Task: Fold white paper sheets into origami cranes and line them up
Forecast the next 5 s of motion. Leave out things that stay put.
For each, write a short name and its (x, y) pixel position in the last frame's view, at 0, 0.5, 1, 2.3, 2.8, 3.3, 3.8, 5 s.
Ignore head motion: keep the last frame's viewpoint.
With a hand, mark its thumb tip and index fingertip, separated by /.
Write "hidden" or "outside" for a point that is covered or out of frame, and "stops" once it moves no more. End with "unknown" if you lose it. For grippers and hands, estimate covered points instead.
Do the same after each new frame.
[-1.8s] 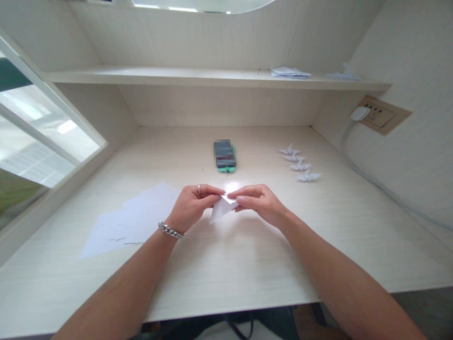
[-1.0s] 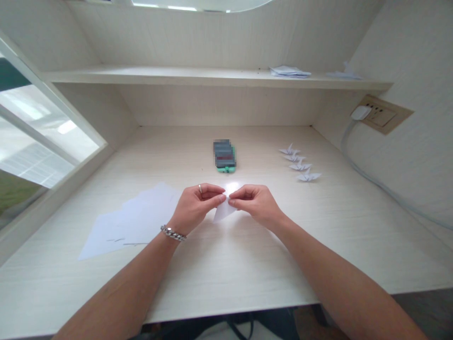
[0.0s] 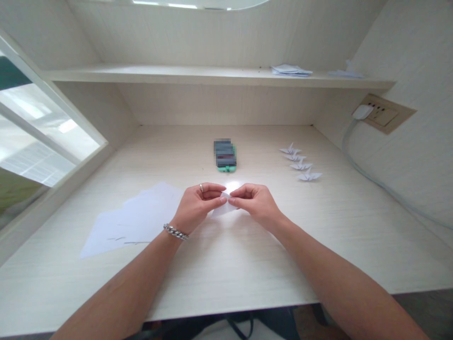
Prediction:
left hand: (229, 200)/(226, 190) (230, 195)/(226, 190) (228, 195)/(225, 191) (230, 199)/(226, 193) (229, 196)/(227, 200) (231, 197)/(228, 204) (229, 195)/(228, 201) (219, 187)/(217, 191)
right hand: (228, 201)/(231, 198) (227, 199)/(228, 196) (227, 199)/(229, 194) (230, 199)/(229, 200) (231, 198)/(232, 204) (231, 199)/(235, 205) (232, 199)/(234, 205) (239, 200)/(238, 204)

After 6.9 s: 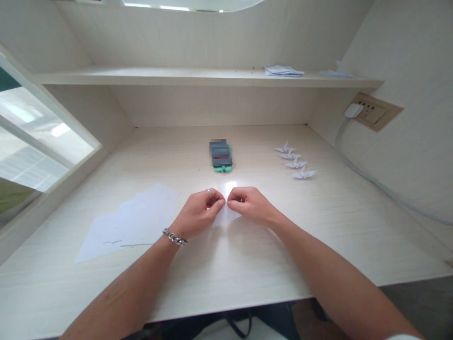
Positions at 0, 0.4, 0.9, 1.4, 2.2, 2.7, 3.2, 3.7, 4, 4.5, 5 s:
folded white origami paper: (225, 213) (219, 200) (224, 206) (230, 202) (220, 191) (222, 191) (218, 186) (224, 193) (234, 196) (234, 200) (234, 203)
left hand: (223, 202)/(223, 206) (210, 192)/(209, 196) (219, 200)/(219, 204) (220, 199)/(220, 200) (225, 193)/(223, 198) (221, 189)/(222, 182) (218, 189)/(223, 180) (223, 198)/(225, 183) (233, 208)/(240, 187) (226, 196)/(228, 190) (228, 202)/(226, 198)
right hand: (232, 204)/(232, 210) (245, 200)/(242, 204) (231, 193)/(233, 197) (237, 187)/(240, 194) (227, 199)/(221, 201) (222, 200)/(218, 192) (222, 198)/(223, 188) (232, 195)/(223, 187) (238, 195)/(228, 186) (234, 196)/(226, 189) (228, 200)/(228, 193)

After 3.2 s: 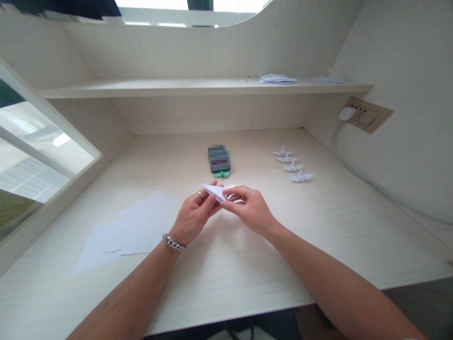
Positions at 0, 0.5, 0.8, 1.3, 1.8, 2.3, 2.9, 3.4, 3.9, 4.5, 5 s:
folded white origami paper: (217, 192) (223, 199) (233, 202) (233, 206) (233, 208) (223, 191) (225, 199) (225, 201) (224, 202) (226, 204) (224, 199)
left hand: (217, 195)/(221, 186) (222, 203)/(224, 188) (232, 213)/(238, 192) (225, 201)/(227, 195) (227, 207)/(225, 203) (216, 193)/(214, 194) (224, 202)/(222, 195) (224, 203)/(224, 191) (224, 202)/(224, 192) (226, 201)/(222, 194) (228, 204)/(219, 192)
right hand: (221, 203)/(222, 194) (231, 200)/(222, 192) (237, 200)/(227, 191) (233, 201)/(225, 195) (227, 205)/(227, 199) (229, 193)/(229, 183) (225, 200)/(225, 186) (227, 196)/(223, 189) (226, 196)/(222, 192) (225, 197)/(225, 198) (227, 194)/(229, 193)

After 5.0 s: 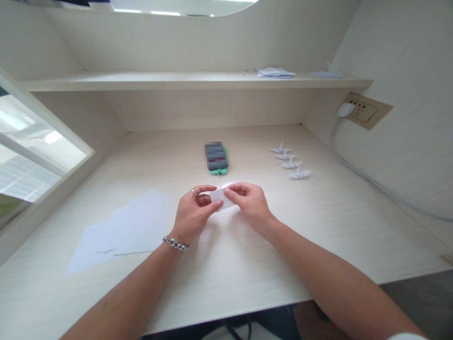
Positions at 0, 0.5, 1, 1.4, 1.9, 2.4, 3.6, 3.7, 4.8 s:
folded white origami paper: (221, 197) (224, 197) (228, 192) (233, 186) (225, 195) (223, 202) (222, 201) (222, 201) (217, 196)
left hand: (225, 202)/(216, 190) (226, 201)/(215, 191) (223, 200)/(213, 192) (219, 198)/(210, 191) (223, 199)/(220, 204) (221, 197)/(218, 204) (227, 209)/(222, 214) (227, 209)/(222, 214) (224, 198)/(220, 202)
right hand: (224, 192)/(226, 191) (223, 197)/(227, 188) (229, 192)/(234, 183) (233, 186)/(241, 180) (225, 196)/(232, 187) (223, 202)/(228, 192) (223, 202)/(225, 189) (223, 202)/(225, 191) (219, 199)/(224, 190)

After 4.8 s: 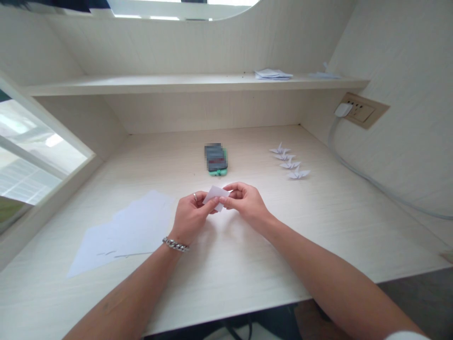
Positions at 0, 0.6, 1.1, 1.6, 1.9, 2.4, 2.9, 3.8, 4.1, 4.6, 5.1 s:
folded white origami paper: (216, 196) (214, 192) (214, 194) (217, 197) (223, 192) (217, 193) (218, 199) (223, 218) (227, 210) (223, 210) (214, 204)
left hand: (223, 198)/(220, 202) (220, 194)/(217, 198) (220, 195)/(218, 199) (223, 197)/(220, 204) (213, 193)/(210, 192) (220, 198)/(217, 197) (220, 198)/(213, 201) (221, 206)/(222, 213) (213, 207)/(214, 213) (221, 202)/(222, 207) (214, 193)/(212, 197)
right hand: (218, 199)/(224, 190) (217, 198)/(220, 196) (218, 195)/(223, 202) (222, 192)/(226, 195) (229, 186)/(233, 189) (223, 190)/(225, 193) (223, 193)/(223, 197) (223, 204)/(224, 209) (231, 197)/(231, 202) (225, 200)/(224, 205) (226, 205)/(226, 209)

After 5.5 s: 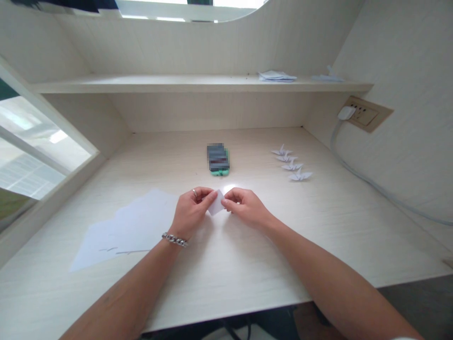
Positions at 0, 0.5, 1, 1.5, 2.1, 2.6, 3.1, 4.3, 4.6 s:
folded white origami paper: (216, 203) (222, 200) (224, 205) (224, 208) (223, 208) (222, 211) stops
left hand: (219, 193)/(216, 195) (224, 202)/(222, 197) (222, 202)/(221, 199) (223, 205)/(221, 202) (222, 205)/(220, 204) (219, 205)/(219, 203) (220, 205)/(220, 203) (219, 208)/(220, 205) (217, 208)/(221, 207)

